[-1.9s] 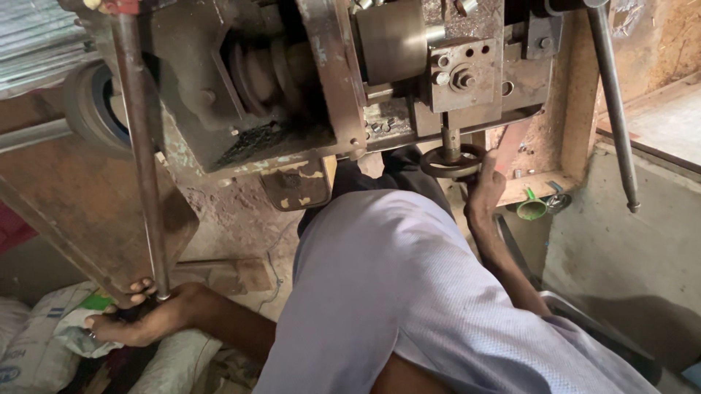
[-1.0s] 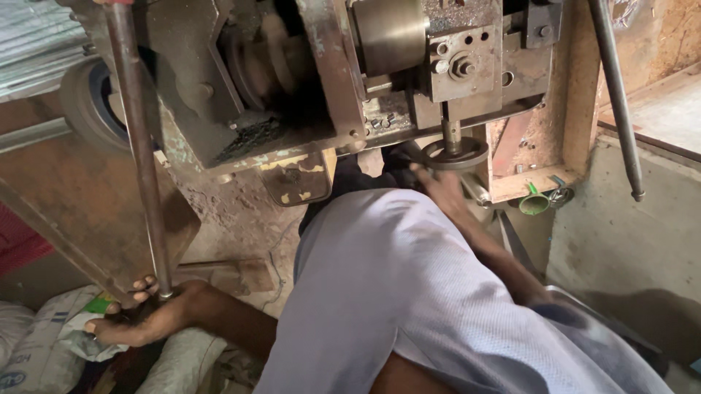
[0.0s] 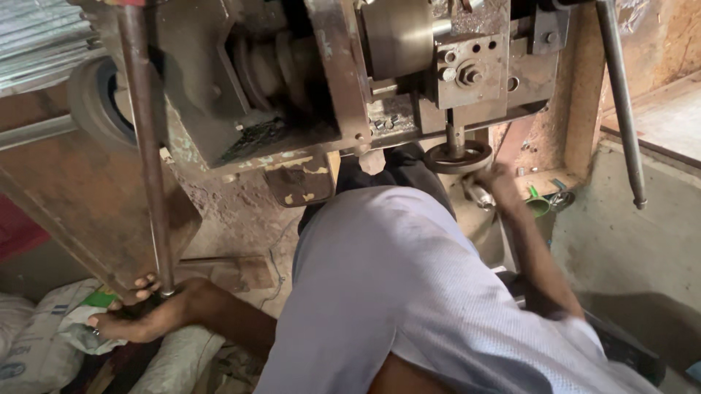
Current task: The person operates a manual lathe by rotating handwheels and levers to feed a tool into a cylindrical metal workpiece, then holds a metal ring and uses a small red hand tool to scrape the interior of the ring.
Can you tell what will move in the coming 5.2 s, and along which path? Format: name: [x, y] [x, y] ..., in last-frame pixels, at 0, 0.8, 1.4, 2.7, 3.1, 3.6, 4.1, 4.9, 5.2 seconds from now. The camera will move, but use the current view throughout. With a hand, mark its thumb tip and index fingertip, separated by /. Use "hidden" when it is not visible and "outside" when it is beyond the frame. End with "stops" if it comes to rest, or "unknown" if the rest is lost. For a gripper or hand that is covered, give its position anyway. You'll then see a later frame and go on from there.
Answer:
right hand: [462, 166]/[456, 171] [506, 147]/[475, 162] [439, 166]/[441, 159] [443, 174]/[440, 174] [506, 148]/[476, 163] [479, 156]/[459, 172] [451, 178]/[446, 178] [442, 164]/[438, 166] [485, 153]/[462, 153]

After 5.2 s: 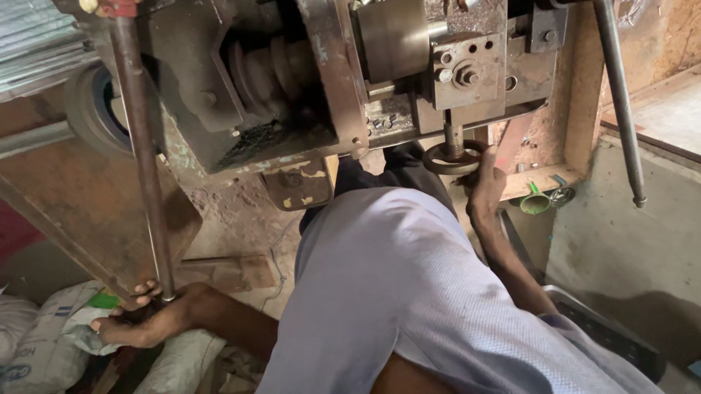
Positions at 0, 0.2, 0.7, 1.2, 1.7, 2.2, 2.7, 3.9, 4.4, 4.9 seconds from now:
left hand: [102, 333]/[127, 308] [98, 331]/[121, 306] [97, 331]/[120, 306] [99, 331]/[117, 302] [93, 326]/[120, 304] [108, 331]/[114, 304] [92, 330]/[123, 309] [127, 319]/[131, 305] [90, 336]/[116, 312] [94, 330]/[119, 307]
right hand: [486, 152]/[464, 152] [508, 146]/[475, 152] [492, 150]/[472, 171] [457, 174]/[452, 184] [431, 173]/[431, 171] [461, 165]/[450, 181] [506, 148]/[473, 163] [449, 158]/[442, 147] [428, 173]/[431, 172] [503, 149]/[470, 151]

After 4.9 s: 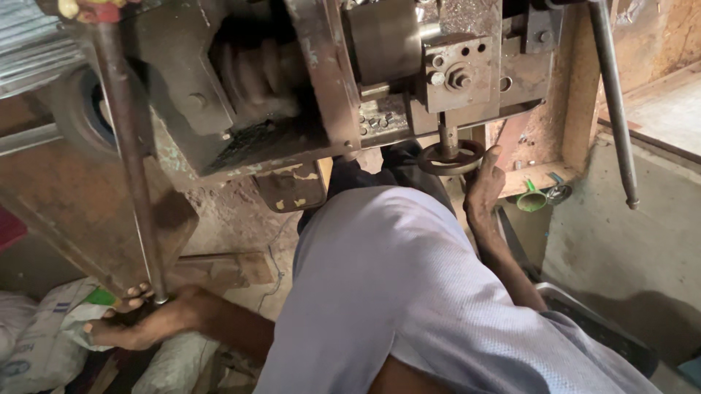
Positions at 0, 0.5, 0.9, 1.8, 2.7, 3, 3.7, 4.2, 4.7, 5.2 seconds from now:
long steel lever with knob end: [133, 159] [127, 157] [120, 157] [159, 152] [263, 184] [268, 186] [243, 163] [250, 176] [255, 184] [279, 244]
small shiny metal ring: hidden hidden hidden hidden hidden hidden [615, 86] [583, 87] [549, 118] [498, 152]
left hand: [89, 333]/[114, 310] [90, 335]/[118, 312] [83, 333]/[112, 313] [178, 290]/[182, 279] [302, 269]/[320, 260] [304, 270]/[320, 259] [287, 260]/[305, 251] [286, 263]/[302, 251] [287, 258]/[275, 247] [366, 249]/[361, 245]
right hand: [498, 148]/[466, 149] [489, 150]/[463, 152] [458, 162]/[453, 159] [490, 138]/[506, 133] outside outside [649, 83]/[609, 62] [623, 94]/[566, 88] [587, 134]/[542, 103] [484, 158]/[538, 104]

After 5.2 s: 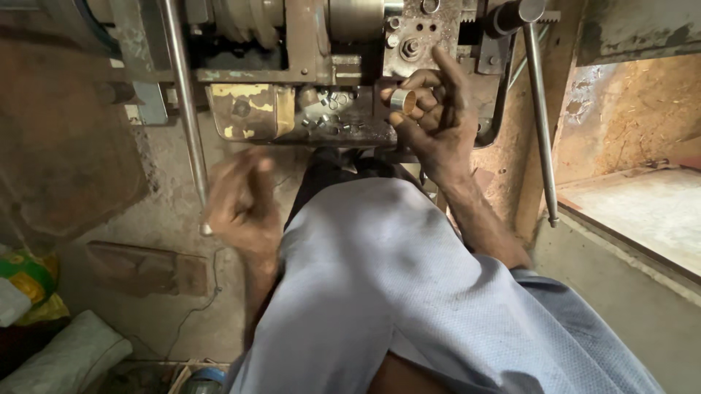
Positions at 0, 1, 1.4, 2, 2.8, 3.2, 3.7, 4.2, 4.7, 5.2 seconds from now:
small shiny metal ring: [403, 102] [393, 129] [380, 135] [367, 124] [382, 126] [373, 130] [345, 133] [305, 136] [281, 153] [295, 143]
left hand: [267, 164]/[262, 156] [374, 145]/[387, 128] [368, 157]/[369, 139] [370, 149]/[363, 135] [391, 148]/[377, 114] [385, 150]/[372, 121] [341, 157]/[334, 130] [303, 151]/[299, 125] [292, 154]/[292, 133] [297, 158]/[286, 137]
right hand: [394, 113]/[431, 53] [394, 141]/[416, 66] [383, 151]/[379, 128] [365, 135]/[362, 108] [387, 130]/[358, 88] [385, 120]/[375, 108] [388, 125]/[376, 116] [439, 112]/[440, 115] [431, 127]/[433, 121] [426, 119]/[427, 106]

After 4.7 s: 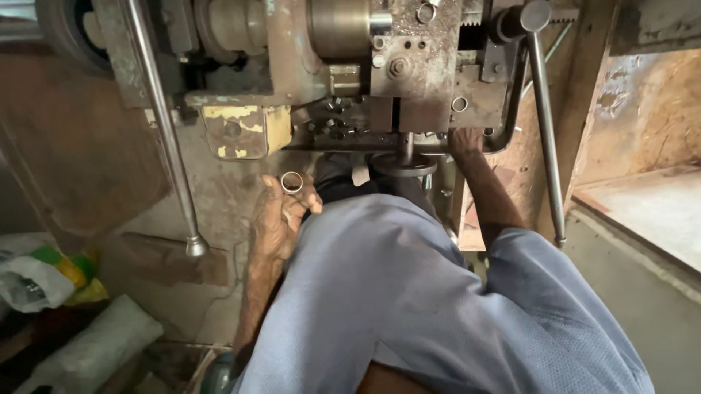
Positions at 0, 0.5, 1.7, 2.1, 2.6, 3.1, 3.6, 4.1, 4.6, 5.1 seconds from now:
small shiny metal ring: [291, 182] [306, 170] [348, 135] [363, 134] [360, 143] [360, 147] [363, 152] [357, 158] [358, 168] [369, 173]
red plastic tool handle: hidden hidden [467, 132] [437, 144] [428, 146] [429, 150] [427, 152] [415, 157] [404, 168] [384, 163]
left hand: [302, 182]/[301, 160] [308, 184]/[296, 163] [337, 151]/[343, 120] [355, 151]/[360, 116] [355, 159]/[359, 131] [358, 156]/[360, 140] [361, 160]/[361, 142] [360, 179]/[355, 146] [362, 183]/[359, 156] [371, 192]/[361, 155]
right hand: [449, 129]/[451, 123] [443, 121]/[444, 107] [448, 142]/[478, 115] [429, 160]/[458, 126] [415, 162]/[447, 133] [412, 161]/[444, 137] [409, 165]/[437, 140] [402, 174]/[426, 145] [406, 174]/[417, 157] [383, 174]/[382, 152]

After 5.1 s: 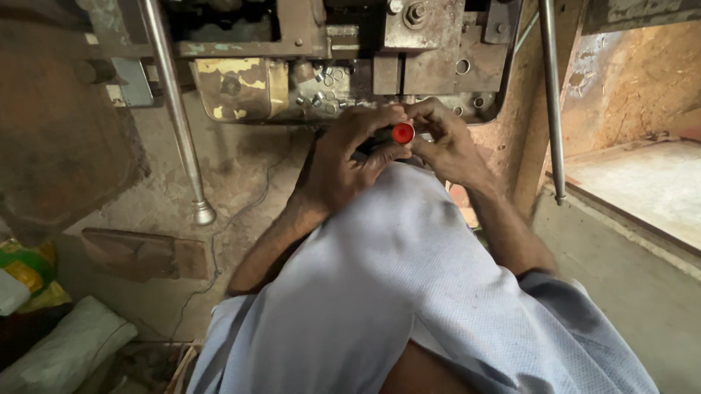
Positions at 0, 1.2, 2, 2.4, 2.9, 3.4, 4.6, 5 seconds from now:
small shiny metal ring: [403, 134] [386, 138] [379, 137] [375, 140] [372, 120] [368, 114] [362, 112] [372, 109]
red plastic tool handle: [404, 134] [409, 141] [399, 144] [394, 147] [419, 101] [402, 121] [409, 120] [402, 112]
left hand: [403, 156]/[397, 113] [395, 154]/[390, 118] [387, 146]/[388, 124] [379, 147]/[380, 127] [376, 133]/[369, 111] [384, 129]/[380, 99] [370, 129]/[366, 96] [379, 126]/[373, 98]
right hand: [403, 144]/[402, 122] [403, 152]/[414, 135] [387, 156]/[392, 124] [386, 161]/[386, 127] [408, 109]/[413, 90] [391, 133]/[393, 114] [402, 134]/[409, 109] [411, 129]/[412, 109]

